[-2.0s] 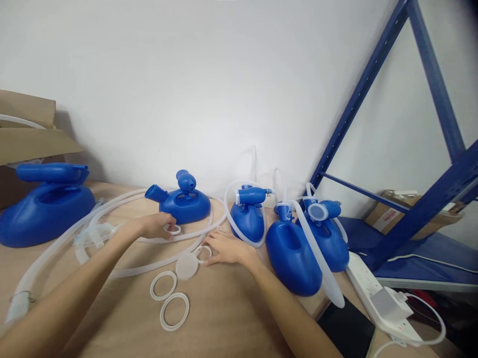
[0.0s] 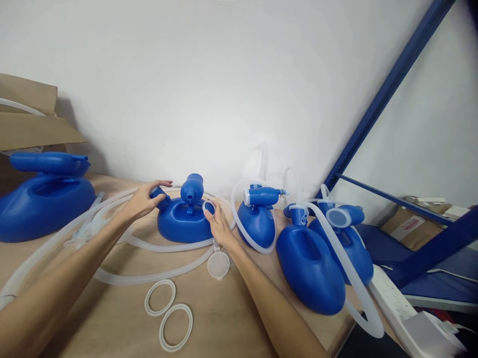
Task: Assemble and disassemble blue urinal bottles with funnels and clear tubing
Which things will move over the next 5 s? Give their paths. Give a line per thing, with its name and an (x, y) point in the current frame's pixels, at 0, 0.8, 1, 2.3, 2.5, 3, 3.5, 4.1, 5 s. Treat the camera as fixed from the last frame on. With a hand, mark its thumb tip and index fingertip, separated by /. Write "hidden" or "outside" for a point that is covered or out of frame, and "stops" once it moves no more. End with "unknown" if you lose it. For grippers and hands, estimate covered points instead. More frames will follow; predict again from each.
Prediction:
blue funnel with handle: (192, 189) (193, 188) (195, 186) (203, 175) (210, 180) (213, 186) (217, 184) (208, 178) (201, 190)
translucent collar ring: (209, 208) (210, 206) (210, 206) (237, 176) (244, 178) (253, 183) (254, 182) (235, 172) hidden
left hand: (164, 195)/(172, 186) (166, 189)/(168, 186) (194, 181)/(188, 167) (197, 189)/(200, 164) (201, 195)/(206, 168) (202, 201)/(209, 170) (208, 201)/(215, 170) (208, 194)/(209, 170) (190, 185)/(188, 171)
right hand: (206, 210)/(208, 200) (207, 208)/(209, 199) (206, 207)/(209, 198) (239, 177)/(229, 163) (243, 178)/(234, 159) (254, 181)/(240, 159) (255, 183)/(241, 162) (234, 172)/(235, 160) (194, 218)/(200, 197)

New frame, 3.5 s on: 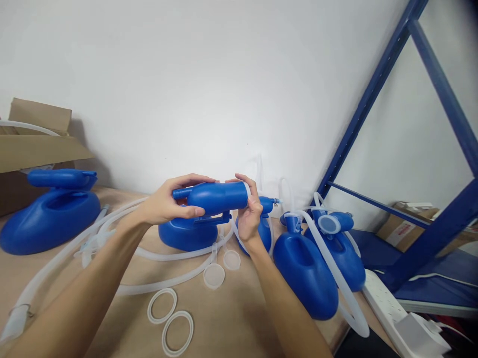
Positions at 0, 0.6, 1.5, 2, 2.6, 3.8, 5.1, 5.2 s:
blue urinal bottle: (187, 234) (187, 234) (186, 230) (186, 227) stops
blue funnel with handle: (216, 196) (208, 191) (202, 201) (206, 203) (205, 204) (206, 203) stops
translucent collar ring: (247, 194) (231, 184) hidden hidden hidden hidden hidden hidden
left hand: (208, 211)/(214, 183) (208, 204)/(209, 183) (192, 197)/(190, 184) (134, 230)/(116, 228) (140, 232)/(142, 225) (160, 192)/(155, 192) unknown
right hand: (248, 194)/(236, 176) (231, 185)/(232, 174) (195, 227)/(200, 208) (197, 229)/(203, 208) (200, 229)/(211, 195) (192, 225)/(214, 196) (197, 217)/(215, 190) (197, 218)/(215, 190)

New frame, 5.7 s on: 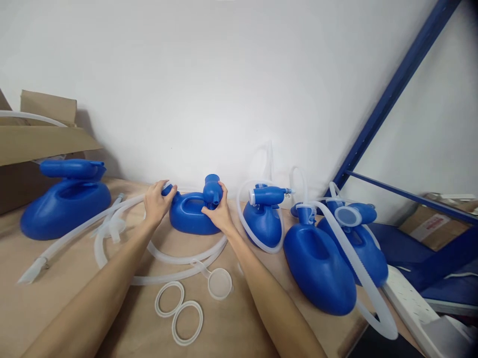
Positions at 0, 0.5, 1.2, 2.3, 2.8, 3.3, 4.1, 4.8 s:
blue funnel with handle: (212, 191) (212, 191) (213, 191) (215, 192) (215, 192) (214, 191) (218, 180) (239, 172)
left hand: (174, 185)/(169, 182) (173, 184)/(169, 180) (174, 187)/(168, 189) (180, 192)/(179, 196) (178, 195)/(177, 197) (177, 196)/(176, 198) (180, 193)/(183, 182) unknown
right hand: (203, 208)/(219, 181) (204, 207)/(219, 181) (205, 207)/(221, 181) (204, 207)/(223, 182) (204, 207)/(223, 183) (204, 207)/(223, 183) (208, 191)/(222, 172) (255, 179)/(242, 155)

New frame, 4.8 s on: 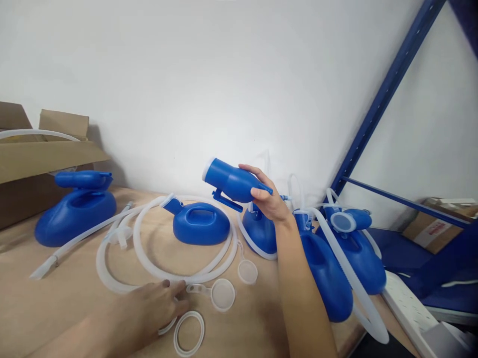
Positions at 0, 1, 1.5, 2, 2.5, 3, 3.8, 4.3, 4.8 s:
blue funnel with handle: (235, 182) (238, 197) (242, 197) (248, 199) (256, 198) (219, 193) (217, 198) (206, 199) (244, 170)
clear cap with strap: (223, 294) (223, 294) (242, 297) (244, 305) (187, 184) (180, 188) (182, 186) (200, 169) (216, 154)
translucent collar ring: (208, 169) (212, 191) (217, 190) (221, 195) (225, 194) (187, 188) hidden hidden hidden
white plastic ring: hidden (174, 334) (187, 321) stops
white plastic ring: (189, 333) (195, 336) (220, 301) (218, 302) stops
right hand: (248, 189)/(238, 166) (243, 207)/(232, 184) (248, 207)/(237, 184) (256, 211)/(246, 189) (275, 208)/(261, 183) (233, 208)/(230, 181) (225, 194)/(219, 176) (212, 206)/(211, 178) (261, 163)/(253, 157)

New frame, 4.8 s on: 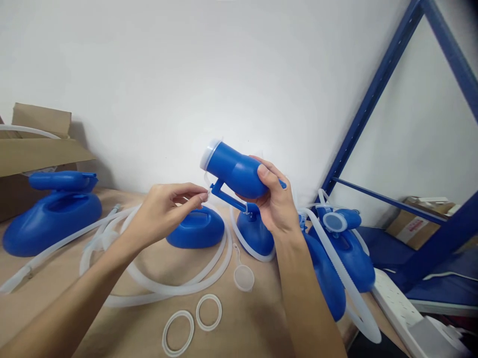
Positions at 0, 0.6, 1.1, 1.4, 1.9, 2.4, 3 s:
blue funnel with handle: (239, 171) (234, 168) (225, 172) (228, 171) (225, 172) (236, 173) (228, 174)
clear cap with strap: (209, 154) (210, 149) (199, 154) (201, 153) (191, 154) (206, 152) (191, 156)
left hand: (210, 194)/(209, 197) (208, 189)/(204, 182) (203, 184)/(201, 181) (200, 186)/(199, 181) (198, 191)/(189, 186) (202, 192)/(201, 189) (198, 190)/(198, 179)
right hand: (257, 164)/(248, 158) (253, 162)/(243, 160) (245, 165)/(234, 163) (252, 163)/(237, 164) (251, 167)/(236, 157) (269, 163)/(246, 154) (257, 167)/(241, 154)

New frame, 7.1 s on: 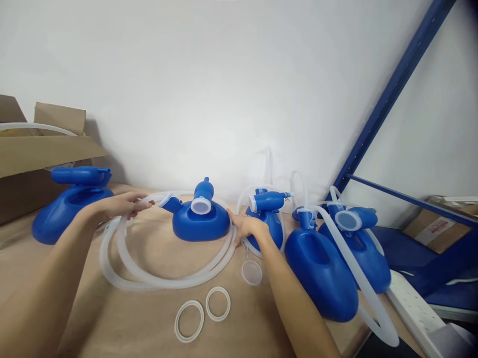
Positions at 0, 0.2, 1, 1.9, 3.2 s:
clear corrugated tube: (173, 285) (165, 285) (163, 295) (185, 265) (197, 252)
right hand: (236, 248)/(227, 208) (233, 245)/(227, 214) (221, 228)/(229, 224) (251, 173)/(256, 161) (249, 184)/(250, 160)

